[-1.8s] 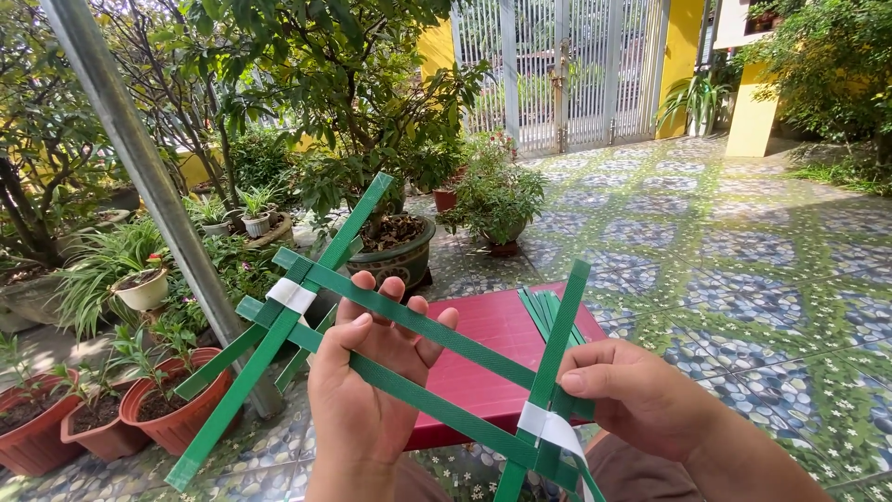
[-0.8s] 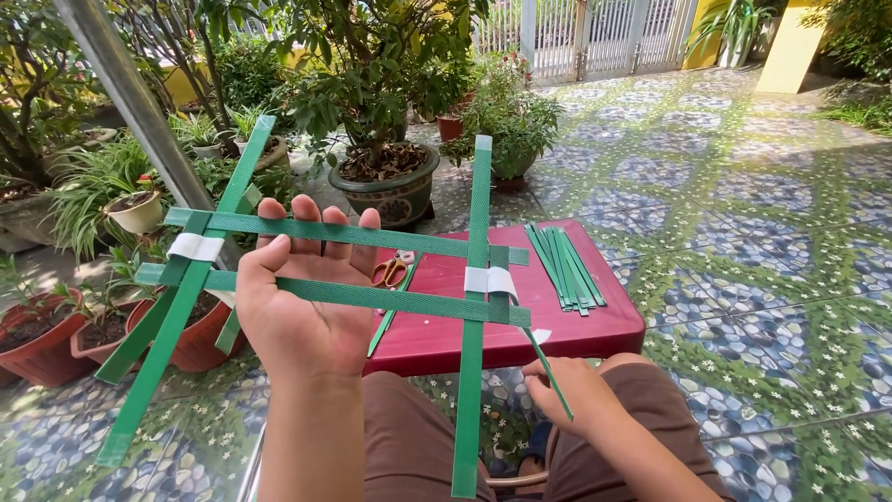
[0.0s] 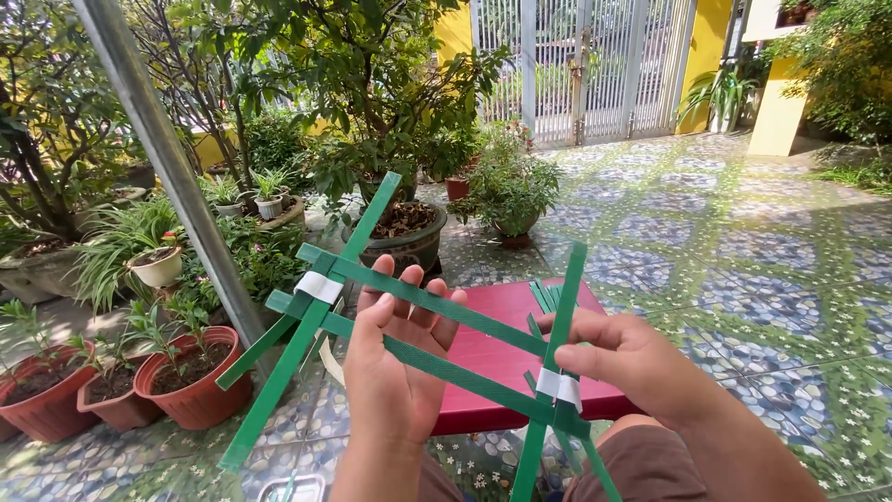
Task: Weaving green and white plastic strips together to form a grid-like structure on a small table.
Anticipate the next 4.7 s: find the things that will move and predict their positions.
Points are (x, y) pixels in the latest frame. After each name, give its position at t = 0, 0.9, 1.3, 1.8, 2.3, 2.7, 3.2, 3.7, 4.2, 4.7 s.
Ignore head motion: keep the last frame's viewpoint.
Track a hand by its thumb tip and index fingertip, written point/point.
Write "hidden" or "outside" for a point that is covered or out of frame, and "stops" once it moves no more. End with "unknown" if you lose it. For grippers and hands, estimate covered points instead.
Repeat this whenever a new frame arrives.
woven green and white plastic strip lattice: (438, 335) (466, 360) (482, 385) (488, 388) (499, 385) (496, 375) (496, 323) (498, 311) (498, 303) (482, 298)
left hand: (389, 298)/(388, 264) (434, 358)/(396, 286) (397, 395)/(381, 333) (294, 385)/(342, 335) (468, 392)/(432, 332) (360, 385)/(347, 343) (390, 379)/(407, 337) (445, 340)/(447, 347) (464, 351)/(475, 363) (483, 319)/(469, 336)
right hand: (561, 356)/(548, 368) (573, 374)/(553, 371) (584, 381)/(567, 386) (588, 381)/(587, 392) (581, 377)/(584, 389) (591, 378)/(582, 379) (589, 370)/(580, 366) (586, 366)/(572, 355) (583, 363)/(572, 353) (557, 365)/(553, 364)

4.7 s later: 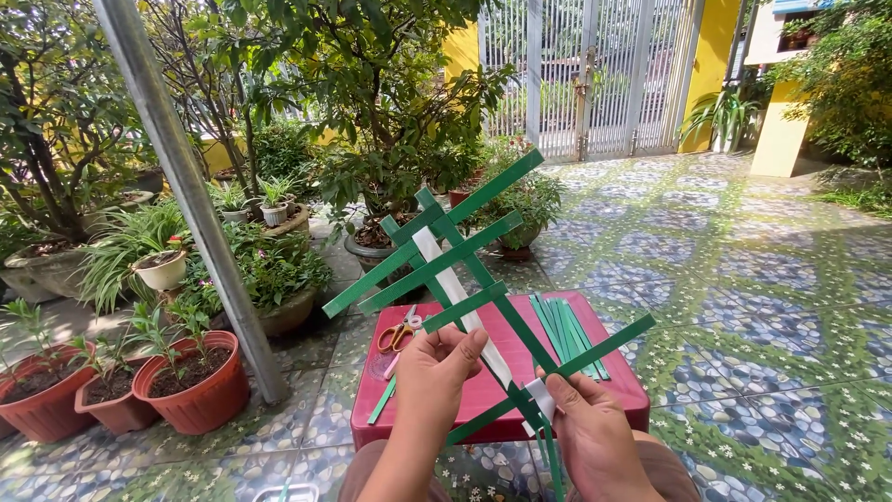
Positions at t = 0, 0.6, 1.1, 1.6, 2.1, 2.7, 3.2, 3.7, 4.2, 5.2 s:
woven green and white plastic strip lattice: (481, 310) (475, 303) (469, 301) (471, 304) (470, 299) (449, 290) (458, 284) (473, 298) (488, 309) (512, 328)
left hand: (481, 330)/(467, 346) (496, 327)/(491, 328) (495, 328)/(498, 316) (503, 331)/(503, 321) (509, 330)/(505, 332) (487, 315)/(482, 331) (495, 315)/(493, 322) (507, 329)/(498, 340) (505, 362)/(526, 344) (499, 391)/(523, 388)
right hand: (554, 378)/(549, 377) (540, 379)/(542, 374) (537, 376)/(528, 370) (535, 376)/(529, 372) (531, 378)/(510, 371) (531, 459)/(532, 465) (502, 434)/(511, 391) (525, 389)/(517, 388) (504, 374)/(507, 367) (507, 338)/(517, 324)

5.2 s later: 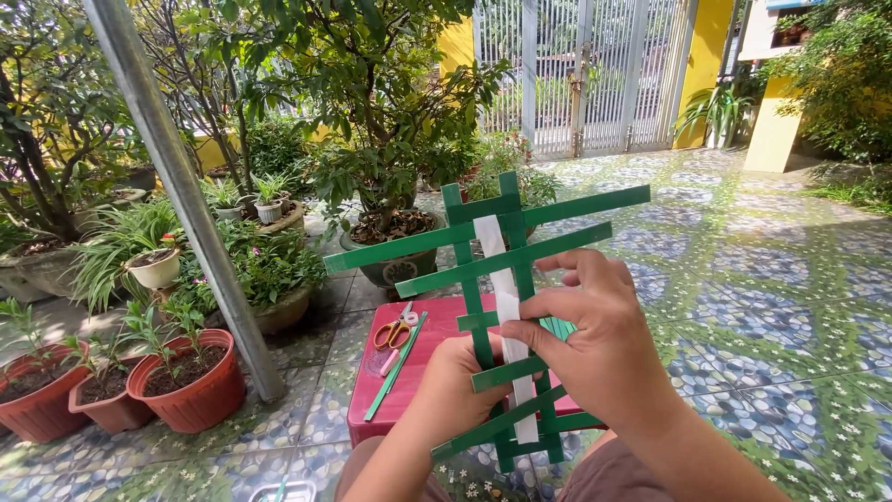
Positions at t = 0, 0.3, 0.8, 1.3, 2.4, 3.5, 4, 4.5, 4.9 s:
woven green and white plastic strip lattice: (509, 323) (516, 330) (521, 328) (513, 328) (504, 317) (439, 234) (427, 224) (450, 241) (499, 290)
left hand: (497, 386)/(521, 383) (521, 386)/(546, 384) (476, 377)/(506, 352) (513, 299)/(510, 288) (512, 282)/(507, 281) (438, 199)/(438, 206) (432, 188)/(426, 194) (456, 207)/(451, 214) (510, 259)/(508, 260)
right hand: (504, 333)/(514, 319) (509, 329)/(515, 321) (515, 318)/(535, 319) (526, 316)/(566, 314) (500, 307)/(524, 304) (664, 457)/(665, 446) unknown

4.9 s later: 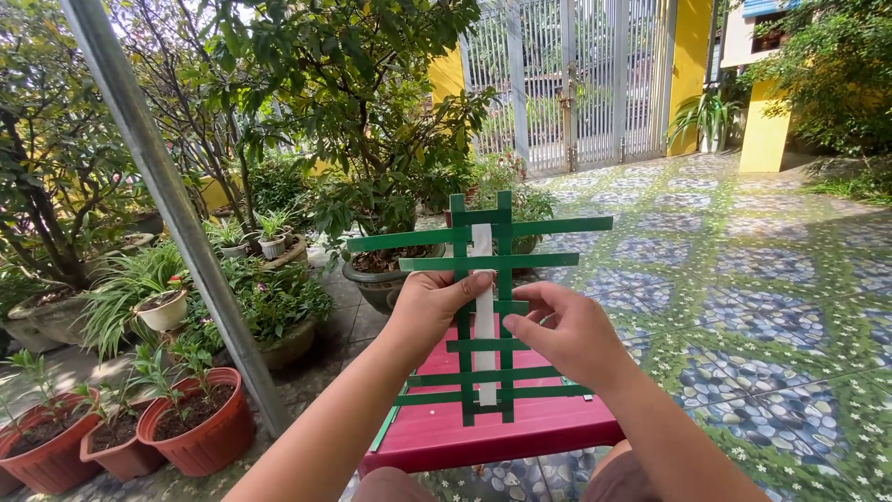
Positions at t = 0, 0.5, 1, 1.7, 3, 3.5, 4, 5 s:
woven green and white plastic strip lattice: (484, 310) (488, 325) (489, 322) (491, 322) (467, 310) (474, 335) (493, 355) (494, 377)
left hand: (490, 280)/(490, 280) (489, 292)/(490, 288) (491, 289)/(491, 285) (495, 296)/(491, 291) (468, 288)/(473, 291) (475, 305)/(480, 305) (497, 334)/(505, 338) (469, 363)/(460, 349)
right hand: (508, 324)/(516, 301) (485, 323)/(488, 328) (485, 310)/(483, 313) (479, 302)/(476, 309) (619, 378)/(606, 370) (589, 370)/(579, 353) (507, 350)/(493, 348) (495, 360)/(488, 371)

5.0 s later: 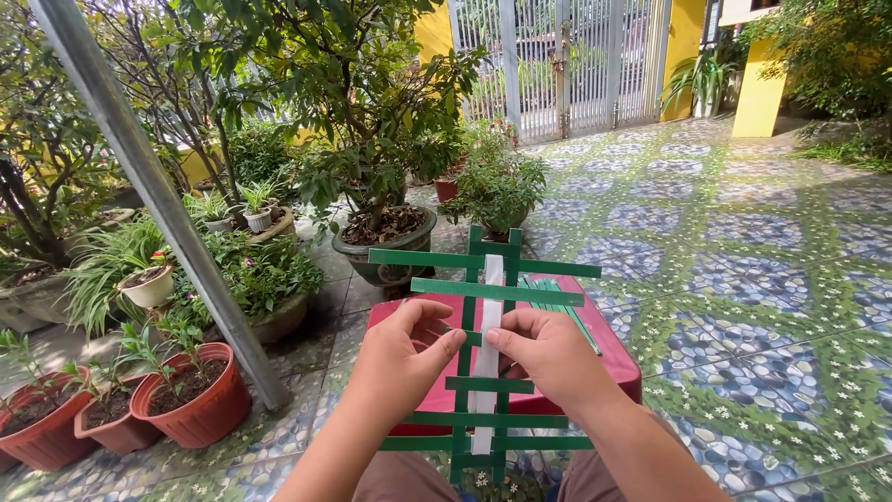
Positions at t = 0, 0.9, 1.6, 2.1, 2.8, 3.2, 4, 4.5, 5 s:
woven green and white plastic strip lattice: (488, 349) (496, 367) (486, 382) (493, 383) (491, 375) (492, 372) (489, 376) (491, 370) (489, 365)
left hand: (461, 335)/(452, 321) (472, 341)/(475, 347) (477, 316)/(480, 318) (475, 310)/(479, 311) (480, 317)/(477, 303) (481, 308)/(476, 297) (479, 299)/(473, 294) (482, 298)/(477, 297) (479, 292)/(484, 293)
right hand: (489, 331)/(481, 343) (490, 335)/(491, 310) (485, 339)/(492, 329) (481, 331)/(483, 331) (485, 331)/(483, 330) (483, 326)/(487, 323) (483, 325)/(488, 324) (487, 320)/(493, 320) (488, 316)/(495, 316)

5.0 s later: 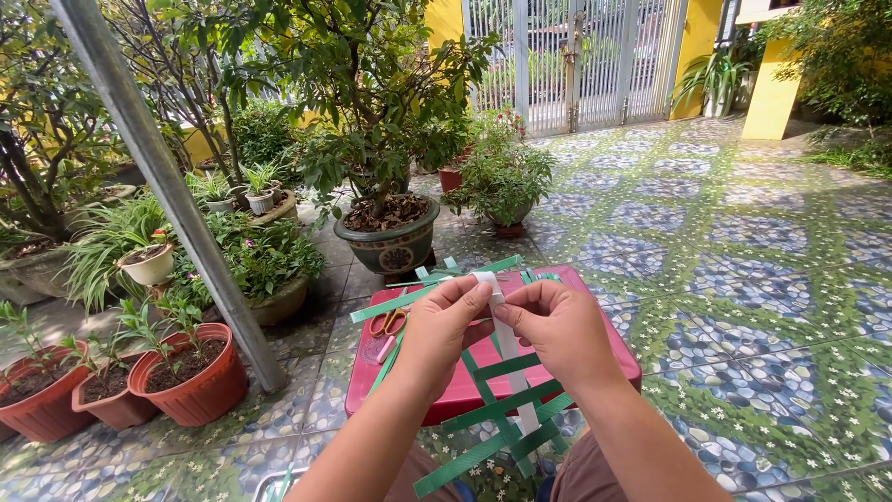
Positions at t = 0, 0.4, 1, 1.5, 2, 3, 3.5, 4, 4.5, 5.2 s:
woven green and white plastic strip lattice: (496, 357) (499, 348) (477, 289) (484, 285) (482, 290) (480, 305) (497, 292) (494, 293) (490, 280) (468, 260)
left hand: (489, 283)/(493, 284) (505, 271)/(506, 281) (472, 208)/(474, 223) (487, 199)/(472, 209) (475, 207)/(481, 219) (484, 221)/(484, 229) (493, 211)/(491, 221) (489, 204)/(484, 206) (488, 200)/(482, 212) (472, 167)/(465, 174)
right hand: (497, 308)/(504, 307) (511, 305)/(510, 291) (643, 336)/(636, 328) (606, 350)/(592, 342) (630, 300)/(617, 291) (580, 340)/(564, 289) (516, 332)/(510, 304) (499, 296)/(500, 274) (513, 374)/(507, 352) (534, 293)/(527, 248)

